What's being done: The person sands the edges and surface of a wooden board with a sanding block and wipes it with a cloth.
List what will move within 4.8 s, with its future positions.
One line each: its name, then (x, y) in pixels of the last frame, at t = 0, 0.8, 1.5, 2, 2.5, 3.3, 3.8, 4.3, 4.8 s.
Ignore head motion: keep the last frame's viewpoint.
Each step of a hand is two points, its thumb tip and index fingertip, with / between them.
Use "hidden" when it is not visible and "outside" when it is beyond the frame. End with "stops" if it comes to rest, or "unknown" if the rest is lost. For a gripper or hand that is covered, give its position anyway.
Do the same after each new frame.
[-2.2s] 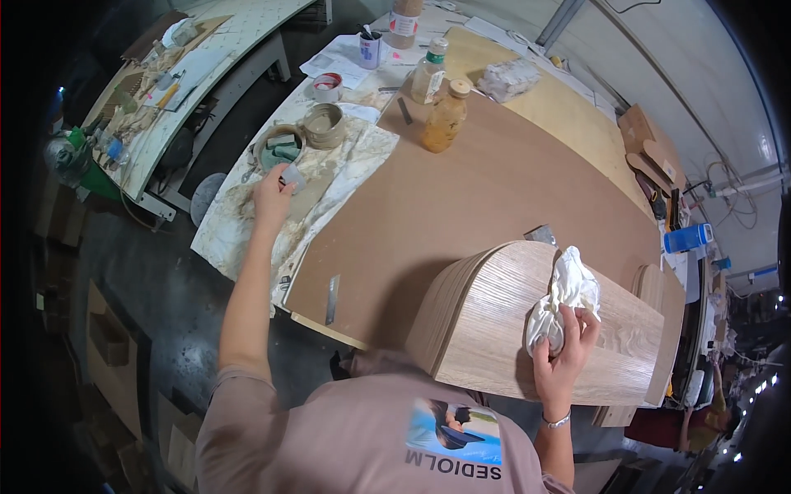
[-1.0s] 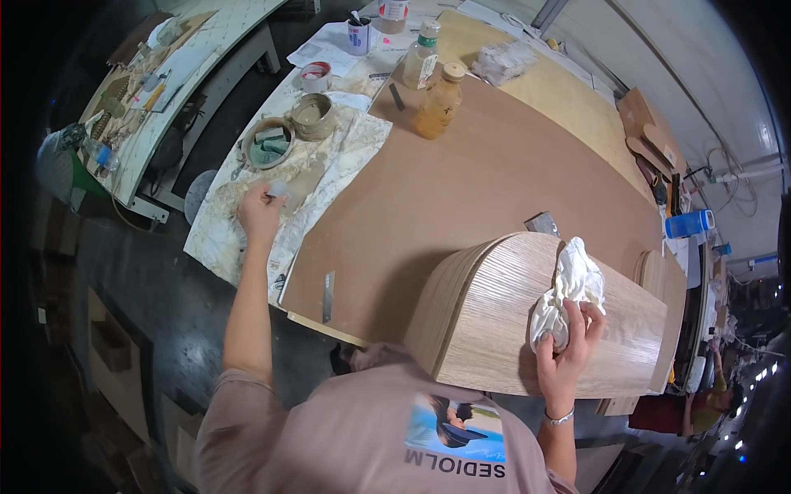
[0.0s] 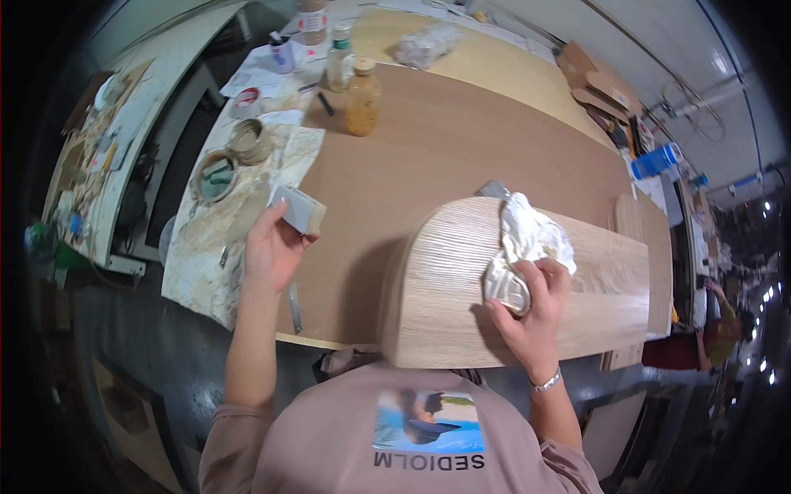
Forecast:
gray sanding block: (299, 210) (383, 261) (361, 295) (372, 318) (587, 269) (564, 267) (564, 266) (564, 270) (528, 244)
crumpled white wiping cloth: (525, 251) (529, 251) (519, 248) (484, 258) (496, 284) (404, 219) (349, 192) (394, 258) (387, 255)
left hand: (280, 202)/(293, 195) (378, 277)/(377, 248) (361, 305)/(357, 271) (377, 342)/(366, 298) (502, 332)/(545, 263) (395, 213)/(399, 187) (356, 178)/(358, 185) (404, 278)/(412, 244) (379, 287)/(378, 269)
right hand: (497, 300)/(520, 268) (498, 292)/(520, 271) (487, 295)/(511, 269) (475, 321)/(488, 270) (585, 288)/(589, 269) (574, 275)/(569, 266) (571, 273)/(567, 261) (572, 279)/(567, 270) (542, 246)/(538, 240)

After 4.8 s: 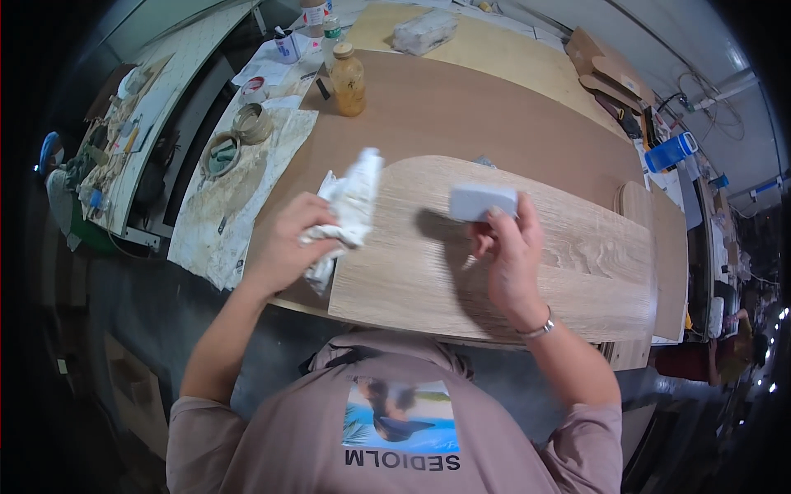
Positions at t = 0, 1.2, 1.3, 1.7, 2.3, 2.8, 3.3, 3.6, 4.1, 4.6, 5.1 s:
gray sanding block: (482, 204) (470, 184) (469, 184) (475, 182) (471, 186) (471, 186) (463, 184) (471, 187) (468, 184) (385, 223) (349, 176)
crumpled white wiping cloth: (347, 215) (314, 193) (313, 185) (341, 167) stops
thin metal scraper blade: (276, 277) (276, 277) (276, 277) (276, 277) (300, 243) (343, 282) (346, 254) (341, 287) (319, 263) (304, 246) (304, 246)
left hand: (335, 243)/(333, 226) (321, 185)/(314, 159) (327, 168)/(319, 142) (284, 251)/(281, 244) (294, 252)/(297, 243) (334, 260)/(348, 258) (335, 248)/(347, 243) (334, 277)/(343, 273) (307, 277)/(315, 268) (360, 245)/(373, 186) (354, 189)/(335, 168)
right hand: (496, 206)/(495, 201) (477, 190)/(473, 186) (476, 190)/(473, 185) (485, 191)/(481, 180) (481, 192)/(479, 183) (479, 192)/(477, 183) (472, 189)/(471, 183) (477, 191)/(476, 185) (479, 192)/(476, 184) (385, 236)/(393, 209) (429, 203)/(452, 167)

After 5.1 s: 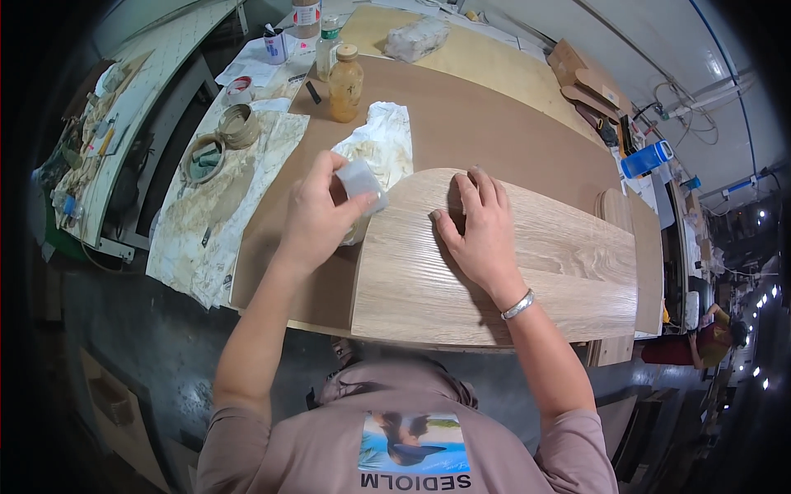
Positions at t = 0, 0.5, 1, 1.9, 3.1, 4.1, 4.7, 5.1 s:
gray sanding block: (362, 185) (347, 214) (331, 340) (508, 225) (500, 224) (516, 231) (381, 360) (456, 363)
crumpled white wiping cloth: (377, 148) (377, 148) (377, 148) (356, 173) (315, 343) (430, 190) (410, 175) (405, 174)
left hand: (368, 199)/(347, 177) (356, 235)/(334, 214) (338, 346)/(312, 319) (325, 188)/(329, 172) (303, 348)/(310, 327) (429, 194)/(456, 188) (448, 192)/(477, 175) (446, 190)/(476, 172)
right hand: (442, 214)/(464, 179) (443, 214)/(464, 181) (448, 212)/(466, 179) (501, 230)/(509, 219) (494, 225)/(499, 223) (512, 231)/(515, 224) (374, 353)/(395, 342) (433, 354)/(457, 349)

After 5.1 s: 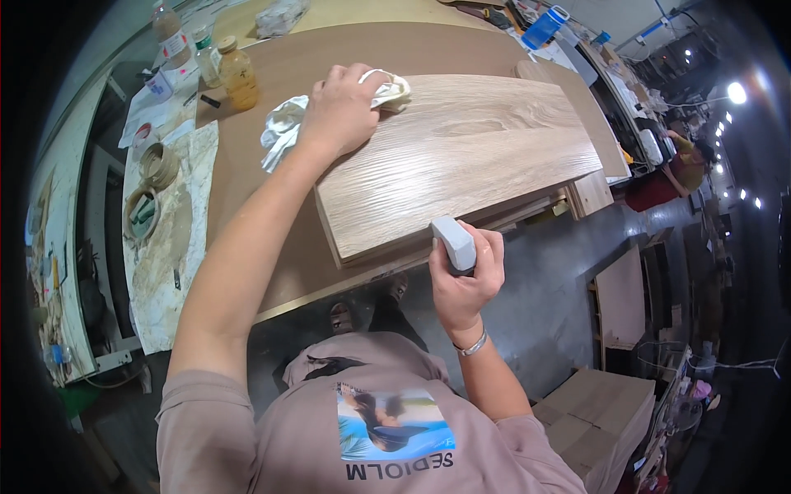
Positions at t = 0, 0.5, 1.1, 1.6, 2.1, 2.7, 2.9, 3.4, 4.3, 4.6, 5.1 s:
gray sanding block: (452, 242) (508, 211) (547, 195) (620, 181) (608, 174) (615, 211) (620, 215) (633, 188) (573, 106) (575, 105) (566, 104)
crumpled white wiping cloth: (324, 111) (325, 105) (362, 95) (340, 96) (310, 101) (544, 132) (570, 134) (578, 149) (411, 222) (281, 277) (537, 162)
left hand: (366, 106)/(385, 80) (366, 105)/(381, 81) (357, 104)/(374, 80) (321, 112)/(341, 85) (293, 119)/(311, 89) (545, 184)/(565, 171) (578, 173)/(594, 164) (572, 123)/(581, 92) (413, 239)/(431, 203) (280, 301)/(255, 255) (551, 189)/(565, 171)
right hand: (427, 246)/(446, 226) (486, 211)/(502, 208) (536, 192)/(548, 190) (614, 178)/(619, 182) (606, 172)/(610, 174) (612, 207)/(614, 213) (619, 213)/(619, 217) (631, 184)/(630, 186) (572, 102)/(570, 105) (576, 103)/(574, 105) (565, 103)/(562, 103)

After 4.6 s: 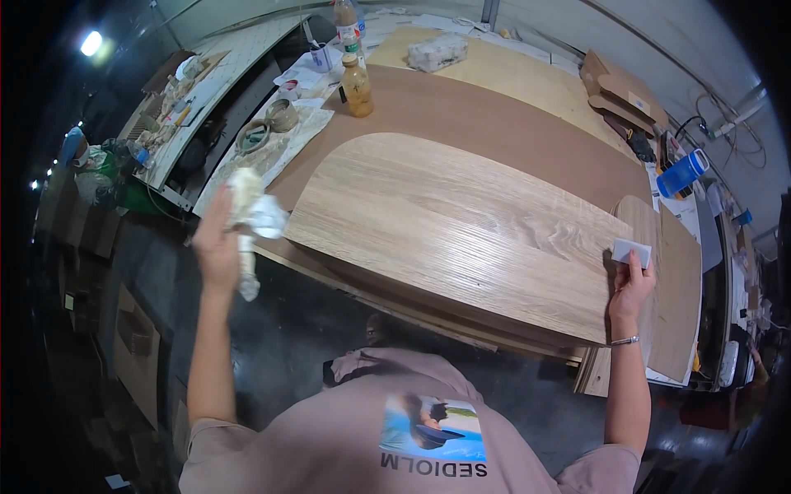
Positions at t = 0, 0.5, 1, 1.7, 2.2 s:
gray sanding block: (632, 253) (620, 246) (611, 240) (604, 228) (619, 237)
crumpled white wiping cloth: (252, 216) (520, 282) (580, 299) (558, 308) (487, 300)
left hand: (244, 228)/(245, 193) (523, 322)/(555, 313) (574, 347)/(606, 340) (547, 362)/(574, 344) (489, 316)/(499, 296)
right hand: (633, 251)/(631, 253) (619, 245)/(617, 244) (609, 239)/(606, 243) (599, 235)/(598, 236) (609, 241)/(605, 246)

